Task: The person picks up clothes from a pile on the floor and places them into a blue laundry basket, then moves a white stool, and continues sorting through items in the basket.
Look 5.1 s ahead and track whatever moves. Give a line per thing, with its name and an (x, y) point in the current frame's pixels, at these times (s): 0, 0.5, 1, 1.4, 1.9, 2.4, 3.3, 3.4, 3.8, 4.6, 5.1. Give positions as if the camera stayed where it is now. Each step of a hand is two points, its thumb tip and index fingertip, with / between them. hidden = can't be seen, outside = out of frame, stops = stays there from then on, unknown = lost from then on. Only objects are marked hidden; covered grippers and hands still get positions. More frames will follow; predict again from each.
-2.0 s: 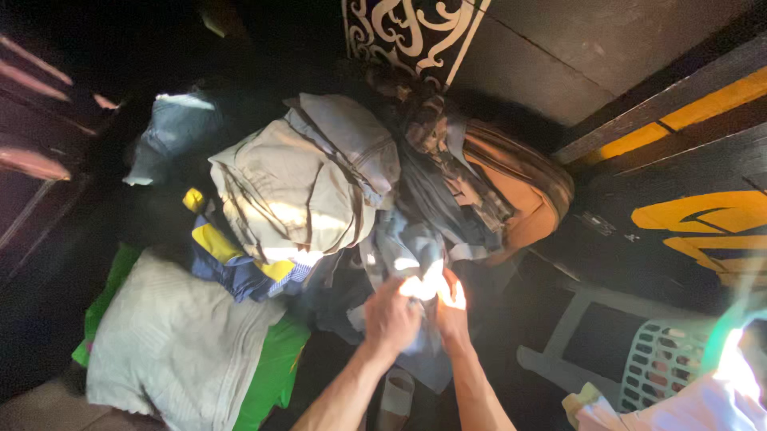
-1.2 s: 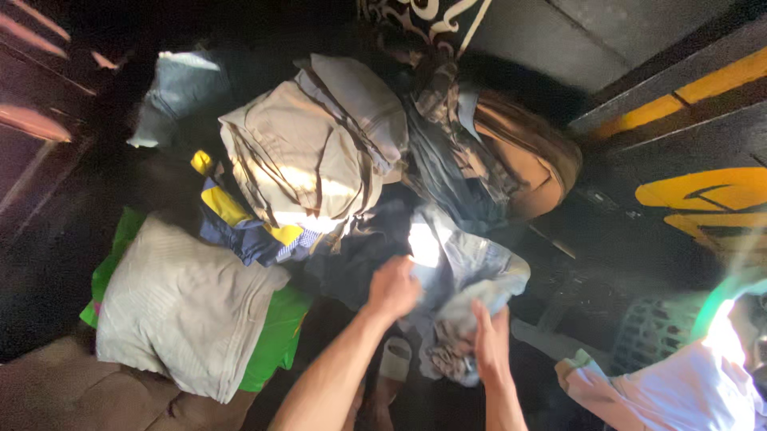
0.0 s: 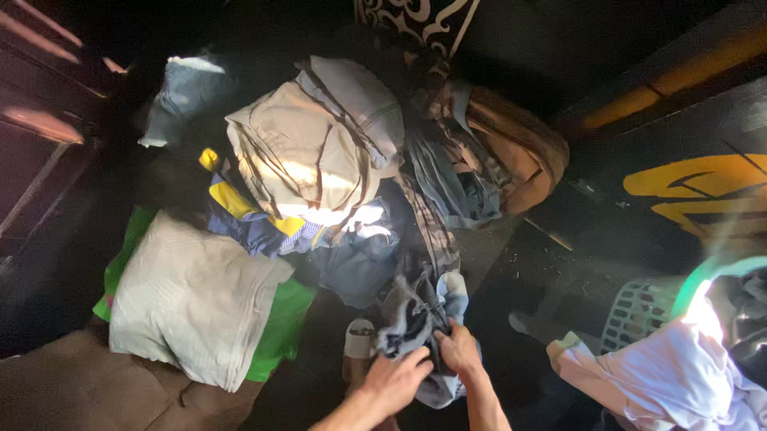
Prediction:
pale washed denim shorts: (448, 335) (521, 330) (496, 319) (403, 311) outside outside outside hidden hidden outside outside
black frayed shorts: (410, 317) (459, 301) (449, 339) outside hidden hidden hidden hidden hidden hidden hidden
dark blue denim shorts: (357, 257) (382, 220) (378, 311) outside outside outside hidden hidden hidden hidden hidden
left hand: (423, 379)/(430, 373) (376, 224)/(365, 194) (389, 355)/(390, 336) outside outside outside unknown
right hand: (436, 330)/(444, 320) (504, 337)/(509, 323) (475, 357)/(486, 339) outside/(406, 413) outside outside unknown

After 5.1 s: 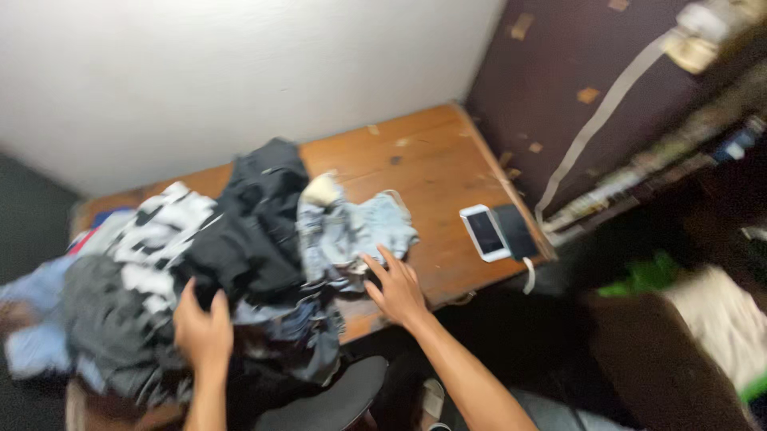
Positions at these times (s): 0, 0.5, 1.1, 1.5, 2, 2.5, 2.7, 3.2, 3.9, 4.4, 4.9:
left hand: (219, 298)/(193, 286) outside outside outside outside outside outside outside outside outside outside
right hand: (367, 286)/(364, 256) outside outside outside outside outside outside outside outside outside outside

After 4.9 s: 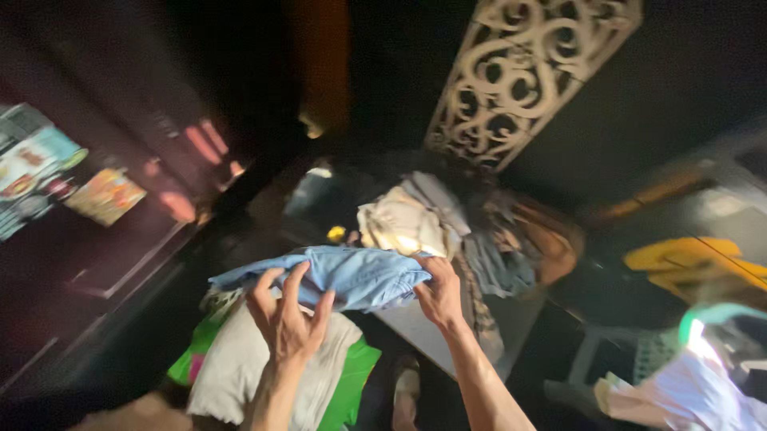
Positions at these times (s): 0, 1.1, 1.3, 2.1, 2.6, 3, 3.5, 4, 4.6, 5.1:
light blue frayed denim shorts: (336, 275) (423, 264) (421, 266) (409, 274) (393, 305) (395, 353) outside outside outside outside
bunch of camouflage, denim and khaki trousers: (497, 257) (512, 245) (506, 232) (520, 193) (596, 267) outside outside outside outside hidden
left hand: (332, 293)/(303, 266) (455, 223)/(441, 212) (454, 221)/(441, 209) (420, 247)/(407, 233) (424, 288)/(411, 278) (430, 364)/(415, 352) outside outside outside unknown
right hand: (415, 279)/(414, 260) (486, 238)/(510, 222) (490, 234)/(509, 228) (579, 176)/(586, 164) (701, 248)/(730, 225) outside outside outside outside outside

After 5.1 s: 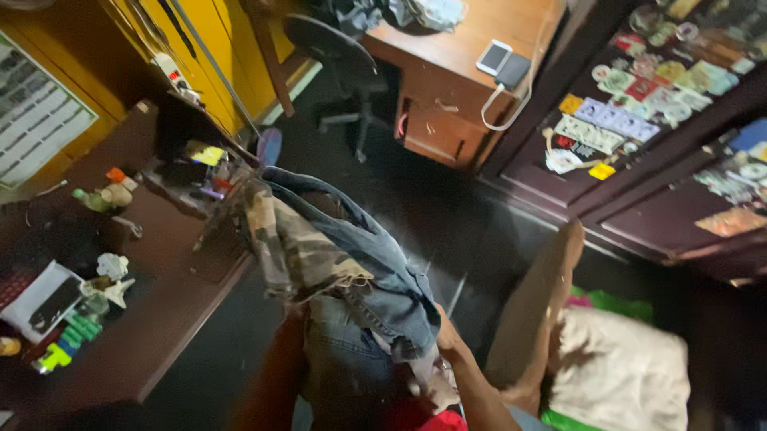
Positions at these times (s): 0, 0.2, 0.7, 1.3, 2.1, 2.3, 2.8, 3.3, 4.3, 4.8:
light blue frayed denim shorts: (348, 353) (362, 296) (383, 121) outside outside outside outside hidden hidden hidden
bunch of camouflage, denim and khaki trousers: (336, 257) (339, 193) (354, 16) outside outside outside outside outside hidden hidden
left hand: (322, 270)/(322, 253) (338, 204)/(339, 195) (350, 50)/(350, 52) outside outside outside (385, 26)/(389, 18) (418, 160)/(422, 161) outside outside
right hand: (415, 311)/(404, 304) (417, 235)/(404, 233) (436, 35)/(426, 32) outside (424, 18)/(441, 13) (438, 17)/(441, 21) (422, 51)/(437, 53) (438, 229)/(443, 240) outside outside

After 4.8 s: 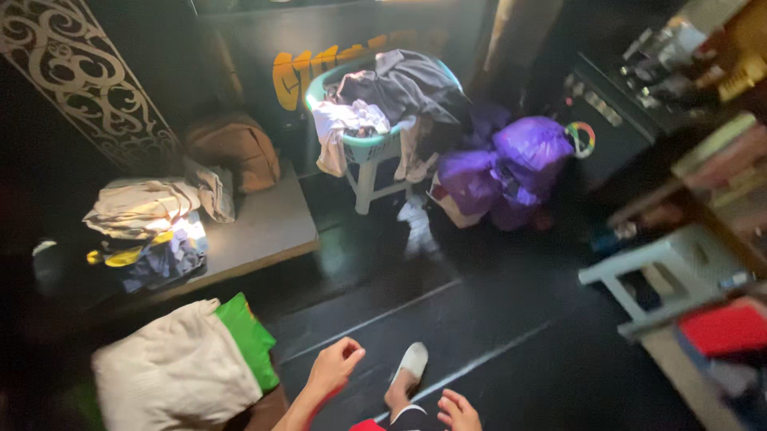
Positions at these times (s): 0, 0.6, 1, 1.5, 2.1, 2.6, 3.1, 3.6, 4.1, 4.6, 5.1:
white shirt with dark trim: (345, 126) (345, 126) (345, 126) (373, 99) (388, 43) outside outside outside hidden hidden hidden
black garment: (413, 90) (413, 90) (413, 90) (438, 104) (434, 109) (426, 92) (399, 112) (430, 37) stops
pale lavender-white garment: (413, 153) (413, 153) (413, 153) (413, 153) (413, 153) (413, 153) (433, 153) (436, 132) (418, 61) (377, 85) (370, 117)
left hand: (359, 351)/(355, 351) (397, 149)/(396, 154) (356, 123)/(342, 105) (356, 81)/(353, 85) (396, 113)/(388, 109) (430, 106)/(427, 99) (367, 130)/(360, 120) (433, 115)/(423, 99) outside (333, 42)/(339, 48) (393, 117)/(379, 107)
right hand: (437, 384)/(436, 376) (445, 138)/(445, 133) (427, 103)/(432, 94) (441, 119)/(449, 101) (462, 93)/(462, 92) (429, 46)/(424, 50) (437, 131)/(449, 125) (448, 100)/(443, 101) (460, 48)/(460, 44) (427, 68)/(423, 70) (392, 113)/(391, 104)

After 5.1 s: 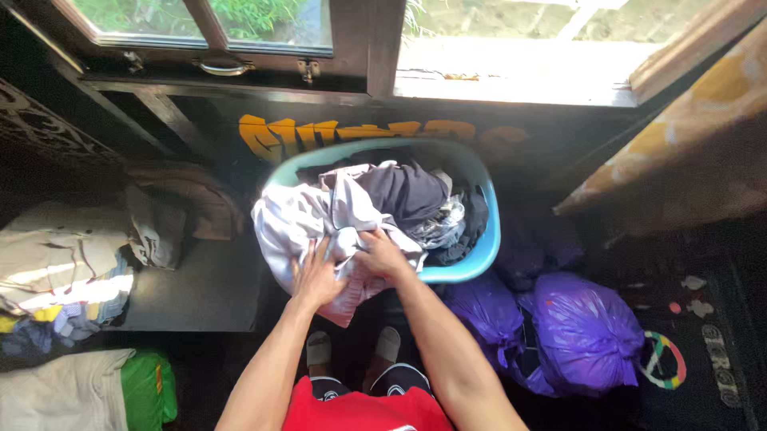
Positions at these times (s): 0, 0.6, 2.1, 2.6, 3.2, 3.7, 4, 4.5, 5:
light blue laundry basket: (381, 213) (382, 216) (215, 407) (194, 375) (184, 412) stops
black garment: (401, 192) (401, 192) (209, 369) (188, 356) (164, 409) stops
pale lavender-white garment: (330, 237) (337, 245) outside (133, 422) outside stops
white plastic stool: hidden hidden (395, 279) (395, 279) (395, 279) (365, 288) (372, 291) outside outside
left hand: (348, 276)/(335, 246) (258, 242)/(240, 241) outside (89, 425)/(95, 423) (280, 394)/(274, 384) (338, 293)/(310, 286) (341, 296)/(314, 305) outside/(339, 428) outside
right hand: (356, 255)/(361, 230) (491, 260)/(512, 253) (375, 385)/(384, 381) (329, 357)/(348, 352) (337, 364)/(346, 348) (403, 288)/(424, 283) (410, 290)/(425, 288) (476, 427)/(481, 414) outside

